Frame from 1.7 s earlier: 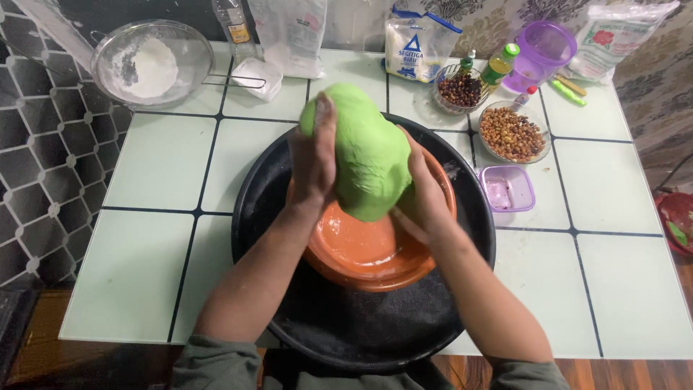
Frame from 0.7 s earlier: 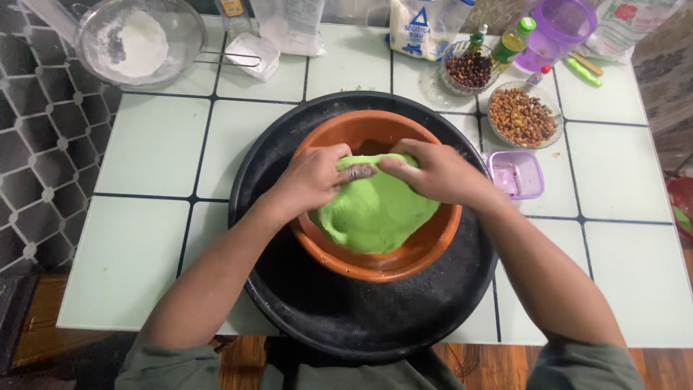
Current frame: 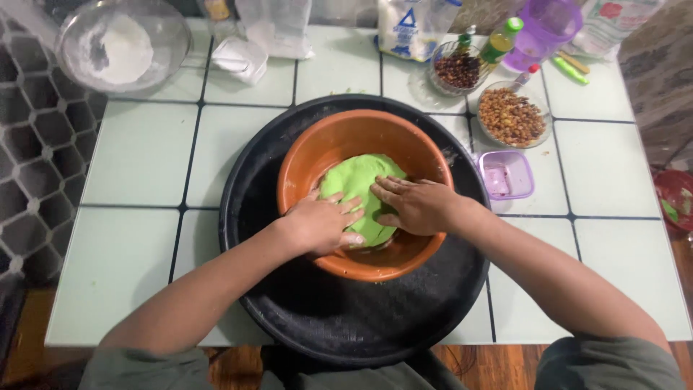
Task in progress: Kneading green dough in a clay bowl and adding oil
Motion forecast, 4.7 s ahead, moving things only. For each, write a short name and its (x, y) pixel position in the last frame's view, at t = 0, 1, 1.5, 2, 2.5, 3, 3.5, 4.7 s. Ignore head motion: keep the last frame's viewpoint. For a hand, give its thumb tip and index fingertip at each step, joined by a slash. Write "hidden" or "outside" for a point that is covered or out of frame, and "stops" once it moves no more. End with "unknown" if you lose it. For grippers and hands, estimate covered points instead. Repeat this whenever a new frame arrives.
small oil bottle with green label: (499, 44) (509, 38) (552, 1) (415, 162) (409, 172) (435, 190) (424, 184) (409, 173)
green oil bottle cap: (514, 25) (520, 25) (496, 50) (414, 134) (389, 144) (371, 143) (367, 151) (391, 146)
left hand: (363, 238)/(364, 211) (357, 241)/(360, 218) (354, 246)/(358, 220) (401, 148)/(421, 118) (406, 141)/(376, 133) (371, 150)/(371, 131) (369, 155)/(372, 137) (397, 146)/(379, 145)
right hand: (379, 221)/(374, 187) (483, 54)/(508, 37) (535, 11)/outside (406, 182)/(419, 101) (406, 196)/(407, 129) (423, 205)/(419, 160) (420, 206)/(413, 157) (396, 186)/(405, 135)

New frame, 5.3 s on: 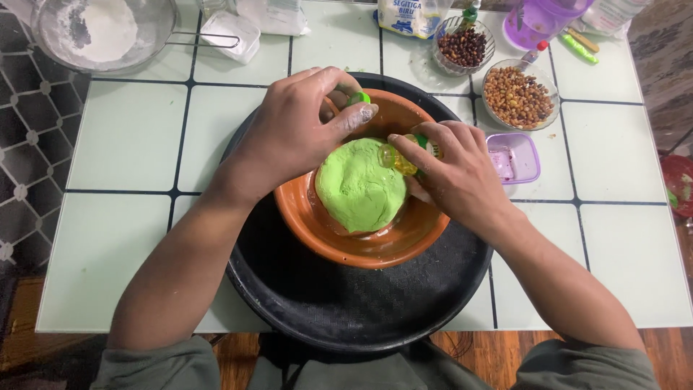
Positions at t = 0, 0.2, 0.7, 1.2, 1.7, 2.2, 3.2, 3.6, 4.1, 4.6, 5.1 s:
green dough: (361, 185) (361, 185) (361, 185) (361, 185) (361, 185) (361, 185) (355, 184) (367, 183) (360, 185) (359, 192) (362, 201)
small oil bottle with green label: (409, 155) (410, 157) (420, 146) (426, 138) (448, 131) (524, 10) (509, 25) stops
green oil bottle cap: (361, 100) (361, 101) (404, 111) (410, 108) (462, 86) outside (526, 4) stops
left hand: (368, 112)/(358, 103) (369, 113)/(359, 105) (414, 123)/(400, 111) (426, 114)/(397, 110) (409, 124)/(455, 79) (338, 205)/(349, 173) (370, 244)/(347, 215) (380, 194)/(385, 170) (370, 196)/(357, 160) (341, 164)/(336, 146) (356, 198)/(348, 140)
right hand: (405, 167)/(395, 139) (407, 170)/(397, 141) (404, 167)/(418, 109) (407, 152)/(436, 108) (442, 141)/(432, 90) (509, 20)/outside (348, 204)/(336, 177) (374, 237)/(375, 200) (373, 211)/(381, 164) (337, 188)/(348, 137) (352, 188)/(340, 158)

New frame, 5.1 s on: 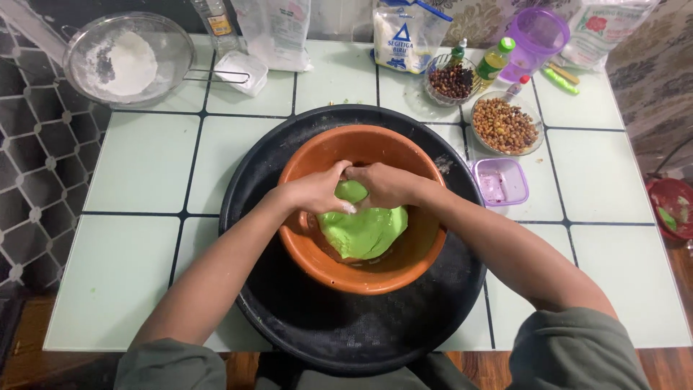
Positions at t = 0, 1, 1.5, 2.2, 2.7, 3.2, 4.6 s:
green dough: (363, 220) (359, 204) (367, 208) (363, 192) (360, 167) (392, 186) (379, 186)
left hand: (356, 216)/(349, 163) (349, 238)/(346, 227) (359, 208)/(365, 178) (349, 199)/(347, 175) (372, 149)/(358, 160) (395, 183)/(387, 142) (397, 161)/(378, 146)
right hand: (353, 207)/(342, 180) (386, 237)/(381, 219) (380, 198)/(370, 178) (368, 195)/(372, 171) (378, 166)/(396, 104) (399, 148)/(405, 140) (403, 127)/(374, 142)

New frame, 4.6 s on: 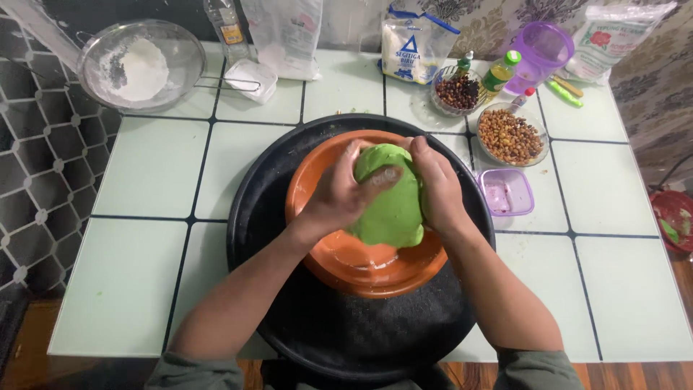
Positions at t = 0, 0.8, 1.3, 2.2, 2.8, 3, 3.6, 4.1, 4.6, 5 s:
green dough: (387, 196) (375, 183) (392, 201) (388, 191) (361, 180) (356, 171) (389, 201) (355, 171) (387, 213) (361, 182)
left hand: (405, 172)/(386, 157) (321, 122)/(363, 132) (412, 194)/(385, 161) (353, 167)/(348, 137) (344, 144)/(344, 159) (319, 135)/(334, 143) (409, 204)/(385, 177) (331, 131)/(338, 142) (396, 222)/(387, 156) (352, 145)/(347, 149)
right hand: (412, 139)/(382, 153) (428, 144)/(410, 170) (424, 116)/(395, 129) (400, 169)/(403, 169) (404, 172)/(407, 134) (387, 184)/(389, 155) (395, 152)/(404, 172) (368, 192)/(383, 153) (381, 176)/(390, 186) (400, 178)/(414, 133)

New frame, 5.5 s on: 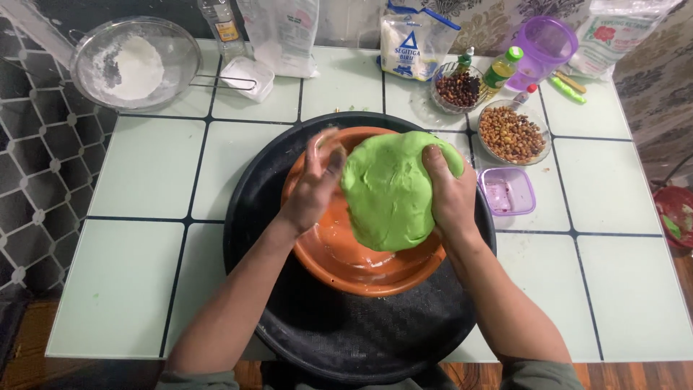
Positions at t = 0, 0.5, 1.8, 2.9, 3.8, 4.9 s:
green dough: (395, 190) (375, 196) (370, 185) (399, 196) (397, 211) (405, 213)
left hand: (341, 149)/(333, 129) (367, 151)/(357, 170) (367, 154)/(360, 160) (391, 190)/(375, 170) (413, 224)/(397, 141) (407, 245)/(400, 143)
right hand: (423, 144)/(424, 160) (441, 135)/(419, 108) (399, 184)/(429, 123) (431, 127)/(414, 110) (393, 175)/(397, 170) (395, 179)/(402, 188)

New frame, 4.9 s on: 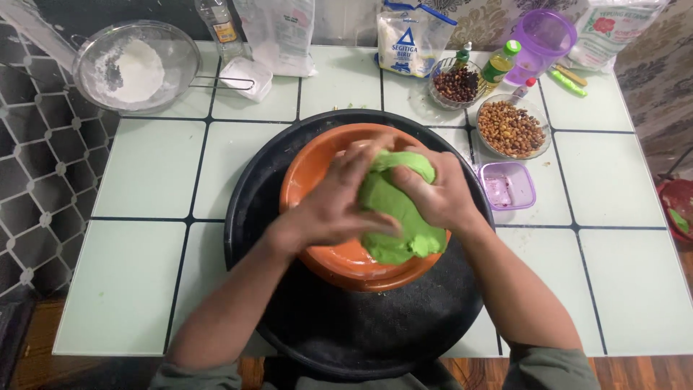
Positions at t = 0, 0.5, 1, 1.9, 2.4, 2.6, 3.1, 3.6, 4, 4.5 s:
green dough: (401, 207) (357, 166) (385, 189) (393, 174) (396, 207) (384, 187) (400, 191) (366, 184) (379, 179) (394, 195)
left hand: (402, 237)/(393, 137) (353, 137)/(353, 134) (362, 180)/(343, 120) (355, 150)/(368, 156) (417, 177)/(398, 163) (374, 144)/(374, 147) (363, 155)/(323, 106) (357, 139)/(357, 146) (353, 162)/(338, 130) (408, 199)/(390, 161)
right hand: (390, 173)/(397, 182) (373, 189)/(397, 131) (401, 160)/(408, 161) (425, 159)/(423, 155) (440, 133)/(395, 153) (433, 135)/(431, 101) (421, 152)/(425, 158) (411, 151)/(414, 105) (424, 156)/(410, 167) (406, 145)/(404, 165)

